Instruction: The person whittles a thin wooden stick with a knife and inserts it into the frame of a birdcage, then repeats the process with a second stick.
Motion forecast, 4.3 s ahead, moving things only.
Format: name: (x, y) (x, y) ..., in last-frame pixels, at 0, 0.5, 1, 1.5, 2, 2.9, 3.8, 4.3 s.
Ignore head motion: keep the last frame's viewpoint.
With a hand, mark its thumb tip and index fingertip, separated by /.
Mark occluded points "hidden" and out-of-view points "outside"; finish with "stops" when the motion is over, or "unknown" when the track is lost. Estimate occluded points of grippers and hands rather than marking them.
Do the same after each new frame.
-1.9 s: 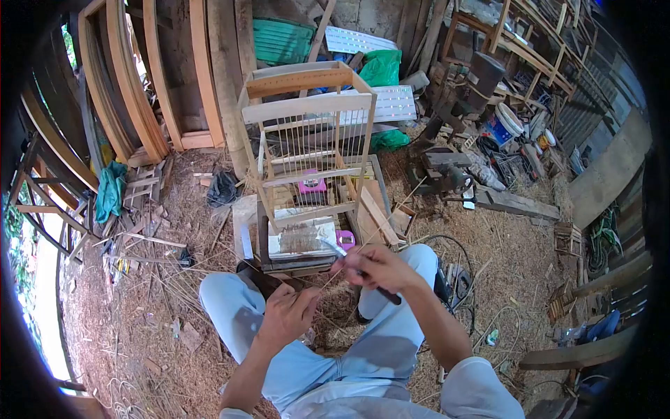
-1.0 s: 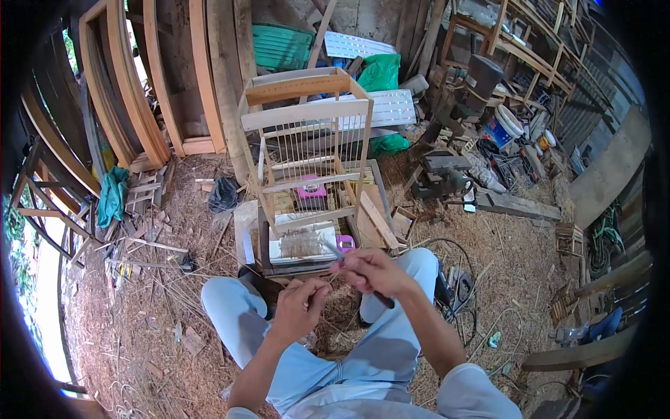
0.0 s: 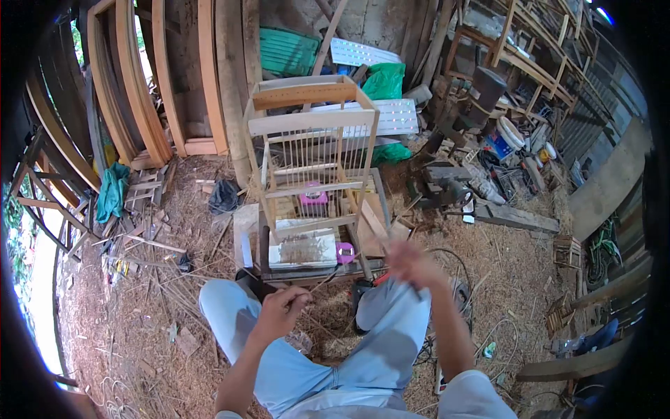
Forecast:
knife with dark handle: (400, 262) (366, 282) (406, 246) (397, 266) (383, 263) (413, 229) (373, 246) (365, 268)
thin wooden stick: (335, 274) (339, 271) (342, 279) (311, 278) (336, 275) hidden (309, 254) (318, 272)
left hand: (306, 295)/(306, 293) (313, 294)/(314, 291) (292, 311)/(294, 307) (294, 296)/(296, 303) (301, 308)/(301, 318) (288, 286)/(296, 290) (277, 276)/(275, 263) (294, 283)/(296, 279)
right hand: (389, 257)/(384, 238) (365, 261)/(347, 252) (404, 222)/(391, 233) (396, 248)/(378, 235) (374, 233)/(358, 243) (399, 221)/(395, 224) (356, 237)/(355, 240) (362, 242)/(344, 243)

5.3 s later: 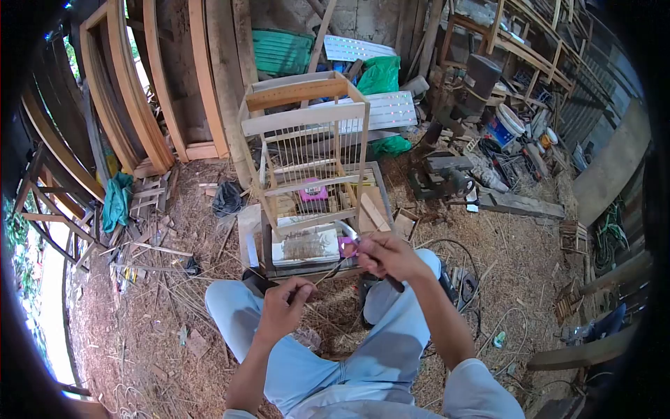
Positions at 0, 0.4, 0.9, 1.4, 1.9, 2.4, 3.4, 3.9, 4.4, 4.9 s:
knife with dark handle: (370, 255) (387, 248) (366, 255) (362, 262) (416, 217) (363, 235) (362, 245) stops
thin wooden stick: (335, 268) (332, 274) (333, 265) (322, 266) (278, 268) (310, 266) (307, 229) (281, 213) (278, 193) (265, 181)
left hand: (309, 283)/(310, 285) (300, 296)/(302, 294) (306, 282)/(307, 282) (300, 276)/(301, 275) (267, 283)/(266, 285) (299, 252)/(300, 248) (297, 247)/(302, 240) (238, 218)/(240, 208) (276, 194)/(268, 185) (272, 187)/(270, 183)
right hand: (361, 241)/(348, 250) (376, 229)/(371, 242) (359, 237)/(344, 242) (354, 247)/(340, 246) (411, 197)/(401, 201) (364, 217)/(363, 209) (310, 197)/(308, 201) (316, 210)/(309, 196) (292, 208)/(290, 204) (311, 245)/(306, 237)

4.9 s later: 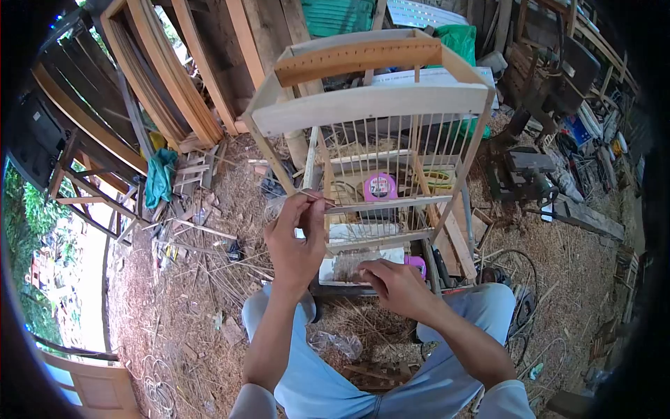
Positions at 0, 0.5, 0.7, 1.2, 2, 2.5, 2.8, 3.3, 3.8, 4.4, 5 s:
thin wooden stick: (309, 194) (218, 151) (222, 150) (229, 142) (247, 102) (256, 84) (313, 102) (339, 118) (348, 154) (370, 141) (366, 103)
left hand: (319, 203)/(317, 197) (317, 200)/(313, 195) (318, 201)/(314, 196) (319, 201)/(315, 195) (327, 202)/(323, 196) (331, 202)/(325, 196) (340, 213)/(338, 207) (337, 215)/(339, 202) (330, 224)/(337, 202) (328, 230)/(336, 214) (330, 227)/(333, 212)
right hand: (369, 276)/(364, 265) (361, 282)/(357, 271) (361, 283)/(357, 271) (363, 280)/(359, 272) (370, 273)/(367, 264) (371, 270)/(369, 260) (372, 265)/(369, 256) (341, 207)/(350, 203) (336, 200)/(349, 205) (348, 204)/(353, 205) (345, 204)/(358, 213)

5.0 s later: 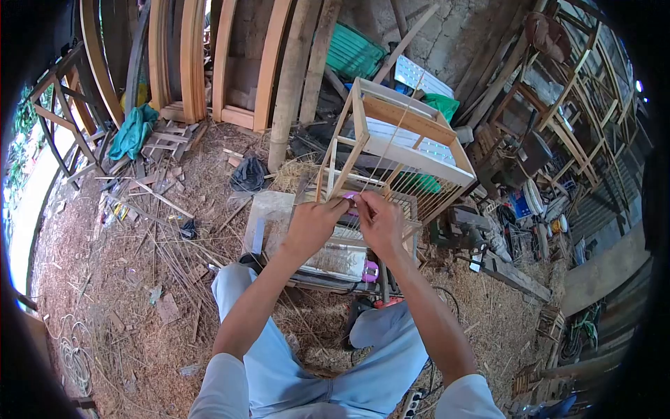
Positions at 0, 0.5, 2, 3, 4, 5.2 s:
knife with dark handle: (384, 282) (384, 282) hidden hidden (419, 266) (385, 334)
thin wooden stick: (393, 138) (380, 145) (443, 24) (373, 289) (353, 293) (374, 332)
left hand: (337, 212)/(343, 201) (334, 210)/(344, 201) (344, 204)/(348, 195) (355, 301)/(355, 295) (351, 299)/(354, 289) (348, 341)/(349, 346)
right hand: (357, 197)/(364, 205) (357, 195)/(357, 193) (443, 22)/(416, 31) (394, 274)/(390, 272) (417, 272)/(418, 269) (388, 332)/(367, 332)

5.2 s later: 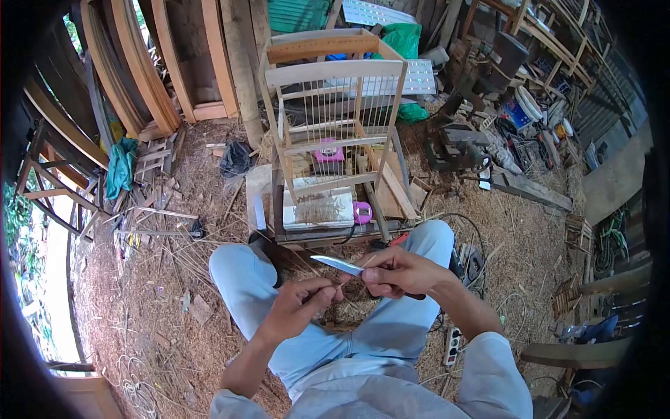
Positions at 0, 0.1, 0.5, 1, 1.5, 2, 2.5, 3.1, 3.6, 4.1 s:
knife with dark handle: (368, 274) (368, 274) (401, 245) (367, 259) (384, 255) (437, 215) (381, 242) (385, 231) (453, 188) (389, 224)
thin wooden stick: (356, 274) (355, 273) (343, 251) (347, 260) (368, 258) (321, 239) (357, 246) (352, 233) (306, 241) (352, 232)
left hand: (332, 289)/(338, 294) (333, 288)/(340, 295) (321, 275)/(329, 276) (333, 275)/(334, 269) (331, 284)/(337, 275) (298, 268)/(300, 261) (314, 273)/(321, 264) (317, 257)/(323, 248) (281, 267)/(285, 264) (298, 265)/(309, 245)
right hand: (365, 271)/(346, 276) (364, 275)/(346, 278) (399, 245)/(379, 236) (367, 244)/(346, 245) (377, 252)/(362, 261) (433, 199)/(419, 208) (371, 231)/(353, 244) (379, 214)/(357, 212) (443, 174)/(427, 175) (381, 210)/(362, 221)

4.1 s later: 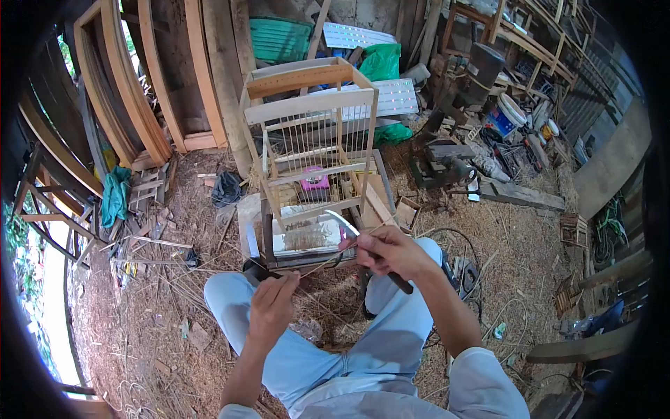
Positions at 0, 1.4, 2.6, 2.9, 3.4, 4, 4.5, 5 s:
knife with dark handle: (367, 247) (385, 236) hidden hidden (372, 211) stops
thin wooden stick: (335, 257) (291, 247) (289, 217) (269, 206) (305, 209) (269, 166) (254, 143) (257, 125)
left hand: (287, 291)/(295, 271) (260, 252)/(264, 245) (251, 230)/(259, 218) (224, 216)/(238, 201) (302, 213)/(298, 206) (272, 166)/(269, 161) (276, 168)/(271, 163) (282, 169)/(279, 166)
right hand: (360, 234)/(344, 246) (380, 214)/(367, 210) (382, 194)/(380, 182) (335, 222)/(326, 213) (314, 215)/(315, 205) (328, 208)/(326, 204) stops

